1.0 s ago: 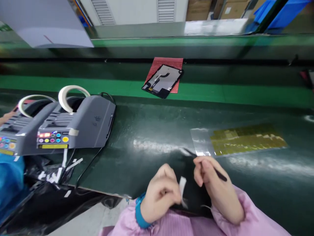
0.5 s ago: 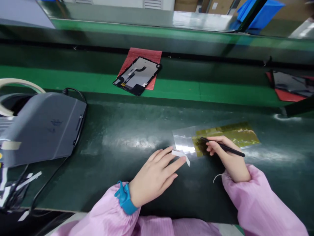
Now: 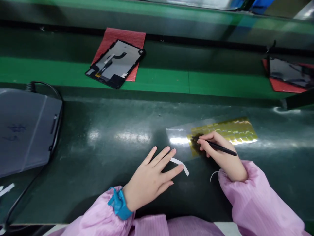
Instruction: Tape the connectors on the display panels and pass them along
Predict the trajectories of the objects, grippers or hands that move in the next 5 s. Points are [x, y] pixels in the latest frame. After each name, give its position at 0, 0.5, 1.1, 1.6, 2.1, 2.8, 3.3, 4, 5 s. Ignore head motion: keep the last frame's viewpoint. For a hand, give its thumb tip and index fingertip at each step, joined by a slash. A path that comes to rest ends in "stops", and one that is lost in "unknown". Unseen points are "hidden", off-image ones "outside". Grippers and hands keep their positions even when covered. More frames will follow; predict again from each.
black tweezers: [216, 146] [220, 143] [232, 95] [240, 60] [172, 63] [178, 169] [162, 167] [162, 166] [160, 168]
white tape strip: [181, 164] [181, 163] [164, 154] [149, 97] [93, 82] [27, 168] [130, 172] [138, 176] [139, 173]
display panel with flex cable: [290, 72] [290, 72] [278, 66] hidden hidden [98, 154] [117, 139] [121, 134] [122, 135]
red bubble wrap bag: [287, 80] [287, 80] [283, 73] [222, 52] [128, 60] [118, 149] [119, 135] stops
small yellow tape piece: [192, 140] [188, 138] hidden hidden hidden [147, 164] [135, 165] stops
left hand: [173, 180]/[183, 166] [172, 180]/[183, 167] [157, 169]/[170, 155] [163, 124]/[152, 98] [166, 104]/[96, 78] [101, 167]/[26, 168] [129, 183]/[134, 173] [134, 180]/[136, 174] [133, 181]/[137, 175]
right hand: [198, 141]/[201, 143] [208, 137]/[208, 141] [268, 84]/[273, 80] [229, 64]/[244, 52] [113, 69]/[164, 41] [167, 160]/[166, 165] [152, 163]/[158, 168] [154, 165]/[158, 168] [152, 166]/[157, 169]

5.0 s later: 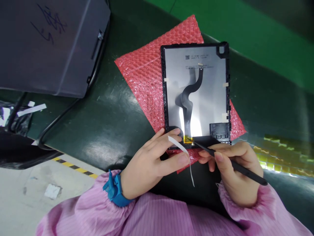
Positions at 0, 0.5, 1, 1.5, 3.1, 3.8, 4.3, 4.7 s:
black tweezers: [231, 163] [229, 162] [229, 163] [229, 163] hidden [229, 114] [207, 81] [206, 80]
white tape strip: [185, 152] [185, 152] [186, 152] [186, 152] [199, 182] [185, 139] [178, 114] [177, 109]
left hand: [172, 155]/[187, 154] [172, 155]/[186, 153] [173, 156]/[190, 152] [174, 157]/[187, 155] [164, 182]/[199, 187] [154, 159]/[180, 155] [166, 149]/[179, 145] [168, 136]/[184, 123]

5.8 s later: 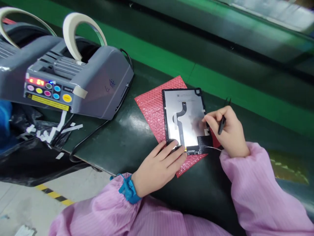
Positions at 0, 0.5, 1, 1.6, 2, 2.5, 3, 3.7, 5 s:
black tweezers: [223, 119] [218, 123] [258, 85] [286, 134] [306, 162] [267, 174] [266, 171] outside [279, 113]
white tape strip: hidden hidden [54, 120] [56, 112] [52, 115] [215, 149] [220, 147] [220, 145] hidden
display panel with flex cable: [186, 121] [188, 123] [241, 66] [276, 62] stops
red bubble wrap bag: [176, 125] [177, 126] [225, 72] [267, 61] stops
red bubble wrap bag: hidden hidden outside outside outside outside outside outside [280, 76]
small yellow tape piece: [185, 149] [199, 128] [216, 99] [241, 81] stops
small yellow tape piece: hidden hidden hidden hidden hidden [238, 155] [239, 153] [301, 130] hidden
left hand: [177, 166]/[185, 155] [182, 171]/[188, 160] [174, 166]/[186, 152] [51, 106]/[72, 114] [73, 119]/[71, 126] [199, 157]/[212, 144] [209, 160]/[226, 148] [208, 157]/[227, 147] [210, 140]/[215, 113]
right hand: [205, 118]/[218, 122] [201, 126]/[216, 121] [241, 79]/[257, 84] [274, 125]/[278, 130] [302, 152]/[276, 145] [255, 163]/[251, 166] [251, 163]/[250, 166] outside/[312, 146] [269, 111]/[281, 110]

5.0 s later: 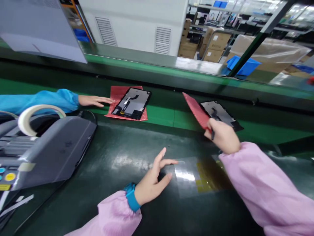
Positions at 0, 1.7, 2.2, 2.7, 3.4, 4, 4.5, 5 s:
black tweezers: [212, 134] hidden [199, 111] [191, 127] [163, 182] [179, 178] [179, 187] [178, 189]
white tape strip: hidden [129, 135] [132, 135] [145, 143] [145, 171] [145, 206] [142, 199] [138, 198]
display panel with flex cable: [221, 115] hidden [186, 109] [183, 108] [142, 161] [146, 158] [149, 154] [147, 152]
red bubble wrap bag: [197, 111] [151, 152] [155, 150] [155, 150] [150, 150] stops
small yellow tape piece: hidden hidden [205, 109] hidden hidden [158, 178] [157, 181] [157, 181]
left hand: [168, 174]/[164, 148] [130, 153]/[125, 135] [132, 154]/[128, 135] [140, 159]/[143, 141] [121, 153]/[106, 138] [135, 209]/[143, 194] [137, 201]/[139, 179] [138, 200]/[132, 175]

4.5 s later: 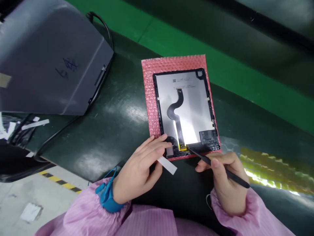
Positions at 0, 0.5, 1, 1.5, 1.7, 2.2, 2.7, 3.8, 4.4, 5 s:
black tweezers: [219, 168] [216, 169] [216, 170] [215, 170] [215, 170] [249, 183] [241, 132] [189, 92] [232, 105] [291, 37]
white tape strip: [167, 165] [165, 165] [166, 165] [181, 178] [187, 177] [195, 190] [192, 150] [171, 115] hidden hidden
display panel with flex cable: [186, 113] [185, 111] [185, 111] [185, 110] [186, 110] [184, 114] [184, 114] [184, 114] [187, 116] [255, 24]
red bubble wrap bag: [180, 107] [180, 107] [180, 107] [180, 107] [180, 107] [180, 107] [180, 107] [180, 107] [180, 107] [222, 58]
small yellow tape piece: [183, 147] [183, 147] [183, 147] [183, 148] [183, 148] [183, 148] [183, 148] [183, 148] [197, 119] [219, 76]
left hand: [157, 160]/[171, 144] [159, 160]/[166, 139] [159, 160]/[166, 140] [160, 161]/[182, 163] [164, 160]/[186, 166] [162, 184]/[194, 173] [155, 179]/[182, 167] [167, 146]/[175, 134] [177, 163]/[186, 146] [175, 126]/[188, 111]
right hand: [212, 160]/[213, 169] [206, 162]/[208, 167] [202, 163]/[207, 168] [202, 164]/[206, 168] [202, 164]/[206, 167] [220, 194]/[228, 192] [198, 146]/[233, 146] [166, 102]/[186, 92] [208, 106]/[225, 105] [261, 40]/[303, 30]

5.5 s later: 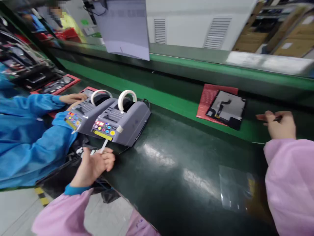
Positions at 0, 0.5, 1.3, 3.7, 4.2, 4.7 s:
black tweezers: [278, 119] outside [304, 233] hidden hidden outside
white tape strip: [104, 146] [172, 159] [235, 187] outside [207, 106] [169, 112]
red bubble wrap bag: hidden outside outside outside [239, 188] [206, 172]
small yellow tape piece: hidden hidden [257, 201] hidden hidden outside
left hand: [88, 143]/[115, 155] [180, 172]/[180, 178] [235, 201]/[246, 183] outside [215, 125]/[219, 115] [182, 137]/[183, 118]
right hand: [259, 109]/[277, 116] outside/[297, 180] [269, 208]/[273, 218] unknown

